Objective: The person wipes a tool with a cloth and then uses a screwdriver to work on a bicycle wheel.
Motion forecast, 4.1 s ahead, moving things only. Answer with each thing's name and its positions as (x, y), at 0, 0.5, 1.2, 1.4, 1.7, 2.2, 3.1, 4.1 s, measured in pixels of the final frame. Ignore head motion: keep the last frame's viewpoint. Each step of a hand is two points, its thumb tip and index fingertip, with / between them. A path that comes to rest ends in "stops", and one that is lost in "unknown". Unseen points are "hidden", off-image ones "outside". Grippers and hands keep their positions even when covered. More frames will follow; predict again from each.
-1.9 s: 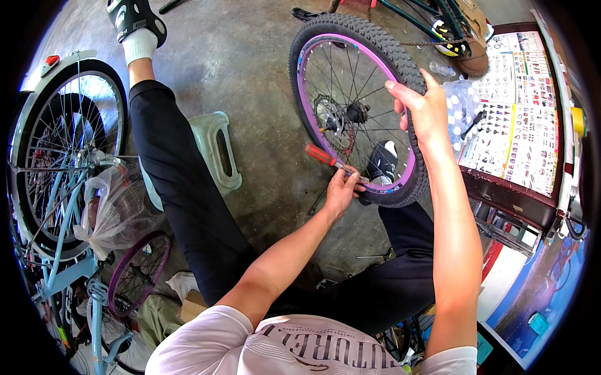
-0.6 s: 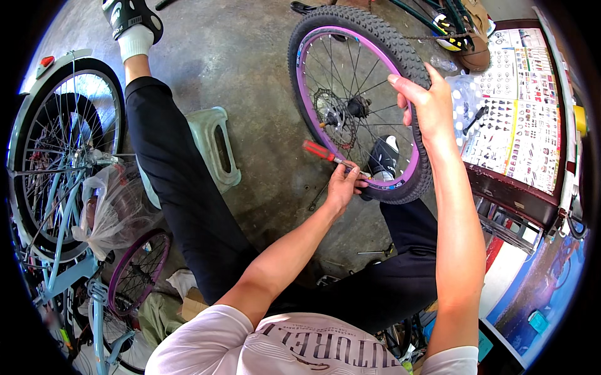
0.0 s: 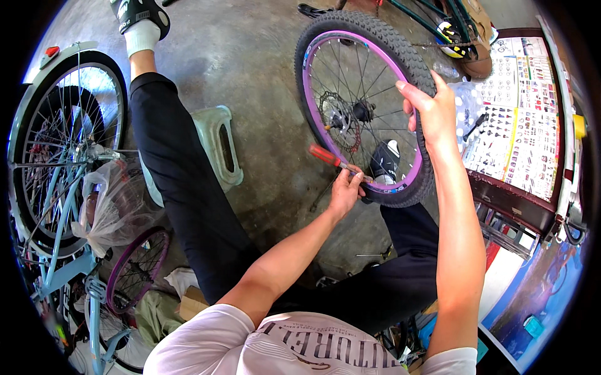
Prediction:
bicycle wheel with purple rim and knobby black tire: (364, 110) (363, 110) (361, 106) (359, 105) (360, 108) (365, 135) (394, 152) (378, 124)
red-handled screwdriver: (339, 163) (339, 165) (338, 165) (337, 165) (332, 160) (280, 155) (289, 167) (294, 169)
left hand: (360, 173)/(360, 172) (360, 174)/(359, 174) (360, 173)/(360, 173) (359, 173)/(359, 173) (353, 170)/(353, 171) (286, 182)/(279, 179) (283, 164)/(277, 159) (288, 174)/(281, 162)
right hand: (400, 83)/(407, 78) (396, 83)/(418, 74) (388, 71)/(408, 64) (384, 71)/(400, 65) (385, 78)/(399, 69) (381, 118)/(403, 97) (430, 149)/(447, 121) (418, 153)/(455, 109)

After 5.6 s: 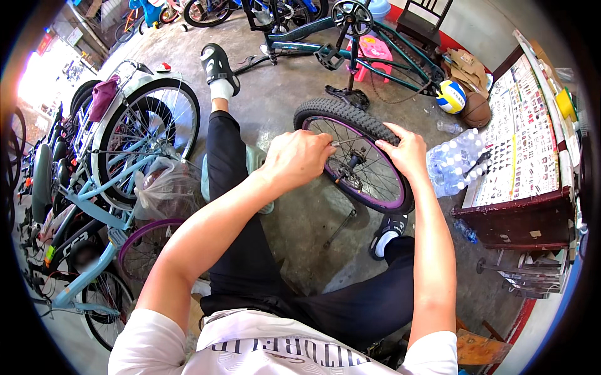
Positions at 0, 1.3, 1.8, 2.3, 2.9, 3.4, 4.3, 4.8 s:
bicycle wheel with purple rim and knobby black tire: (356, 157) (361, 155) (364, 156) (363, 154) stops
red-handled screwdriver: (329, 145) hidden hidden (359, 148) (364, 154) (368, 160) (370, 165) (369, 167)
left hand: (331, 150)/(325, 144) (353, 147)/(340, 145) (358, 153)/(356, 151) (358, 156)/(344, 149) (361, 168)/(350, 164) (370, 173)/(359, 166) (373, 174)/(364, 170) (372, 176)/(364, 171)
right hand: (379, 143)/(386, 124) (384, 139)/(393, 121) (386, 137)/(395, 120) (386, 138)/(395, 120) (391, 140)/(403, 123) (394, 139)/(409, 124) (394, 128)/(404, 120) (394, 128)/(403, 123)

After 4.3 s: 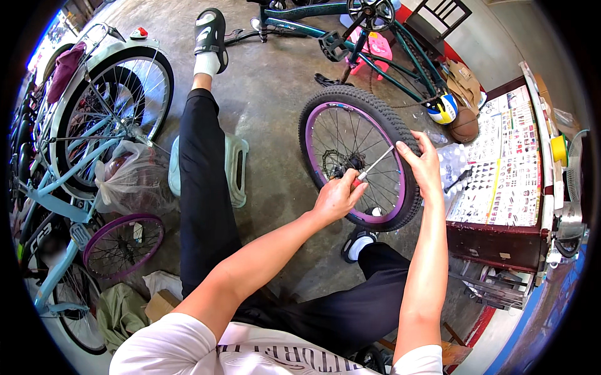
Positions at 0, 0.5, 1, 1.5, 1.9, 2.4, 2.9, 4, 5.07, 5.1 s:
bicycle wheel with purple rim and knobby black tire: (360, 159) (360, 160) (360, 161) (363, 164) stops
red-handled screwdriver: (362, 175) (361, 177) (358, 177) (342, 184) (309, 139) (318, 108) (316, 105) (352, 83) (331, 140) (336, 143)
left hand: (364, 186)/(355, 179) (364, 188)/(354, 180) (362, 191)/(350, 184) (344, 197)/(334, 188) (303, 151)/(298, 140) (311, 117)/(308, 104) (311, 114)/(309, 100) (343, 72)/(345, 79) (332, 149)/(330, 145) (336, 152)/(334, 149)
right hand: (398, 143)/(407, 134) (397, 143)/(406, 137) (395, 145)/(407, 139) (398, 151)/(397, 143) (401, 156)/(400, 152) (398, 156)/(398, 146) (402, 147)/(402, 157) (403, 157)/(402, 166) stops

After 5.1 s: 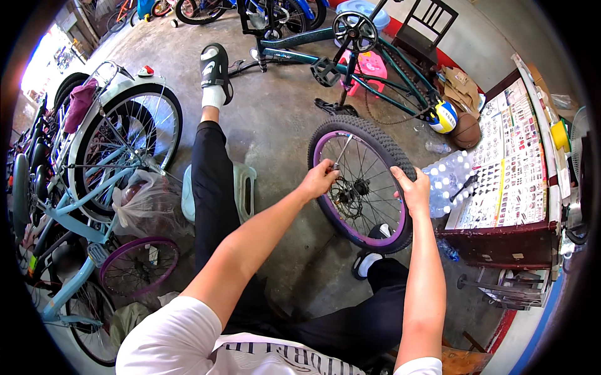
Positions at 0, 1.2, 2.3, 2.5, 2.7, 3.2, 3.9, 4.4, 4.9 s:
red-handled screwdriver: (336, 164) (310, 120) (320, 165) (319, 174) (297, 174) (295, 145) (300, 151) (304, 156) (312, 172)
left hand: (337, 173)/(334, 170) (300, 115)/(306, 116) (321, 168)/(325, 168) (317, 175)/(322, 177) (298, 176)/(296, 174) (287, 144)/(291, 145) (297, 151)/(295, 148) (302, 157)/(297, 157) (312, 172)/(309, 178)
right hand: (394, 167)/(398, 176) (398, 178)/(404, 182) (398, 177)/(405, 179) (399, 177)/(406, 180) (397, 174)/(405, 177) (404, 191)/(410, 189) (409, 199)/(415, 196) (411, 196)/(418, 194) (410, 190)/(416, 190)

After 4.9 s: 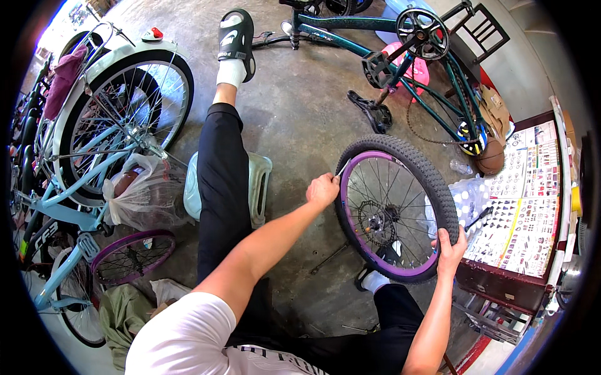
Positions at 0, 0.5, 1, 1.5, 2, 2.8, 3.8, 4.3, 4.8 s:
red-handled screwdriver: (336, 176) (334, 148) (339, 177) (326, 210) (301, 239) (292, 240) (410, 208) (395, 220) (405, 221)
left hand: (337, 176)/(332, 182) (329, 148)/(327, 145) (339, 179)/(331, 181) (328, 197)/(332, 204) (308, 232)/(308, 235) (301, 243)/(296, 235) (383, 219)/(388, 211) (391, 230)/(394, 213) (402, 227)/(408, 220)
right hand: (442, 228)/(445, 227) (441, 234)/(446, 231) (442, 231)/(446, 229) (444, 221)/(446, 220) (417, 235)/(450, 199) (425, 213)/(449, 185) (432, 204)/(447, 177) (439, 205)/(451, 178) (457, 195)/(461, 174)

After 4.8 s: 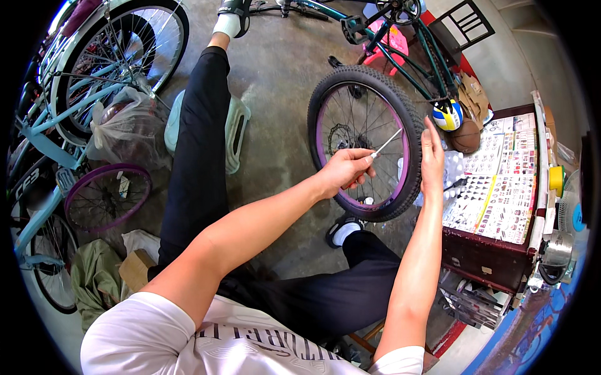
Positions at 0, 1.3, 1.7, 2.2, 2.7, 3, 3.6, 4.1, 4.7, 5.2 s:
bicycle wheel with purple rim and knobby black tire: (365, 143) (361, 146) (361, 147) (363, 146) (365, 142) (363, 142) (339, 111) (353, 125) (345, 125) (345, 124)
red-handled screwdriver: (374, 155) (362, 128) (382, 131) (365, 143) (358, 155) (320, 173) (304, 148) (330, 105) (365, 101) (353, 121)
left hand: (371, 158)/(378, 156) (347, 138)/(354, 125) (355, 138)/(357, 133) (363, 153)/(354, 149) (358, 148)/(368, 160) (322, 166)/(331, 175) (307, 158)/(305, 152) (322, 115)/(327, 100) (334, 111)/(334, 104) (360, 129)/(357, 125)
right hand: (424, 130)/(428, 118) (403, 126)/(402, 119) (403, 125)/(402, 119) (408, 128)/(412, 119) (396, 159)/(426, 136) (397, 161)/(423, 133) (371, 117)/(394, 100) (391, 109)/(407, 102) (384, 115)/(399, 104) (387, 118)/(401, 107)

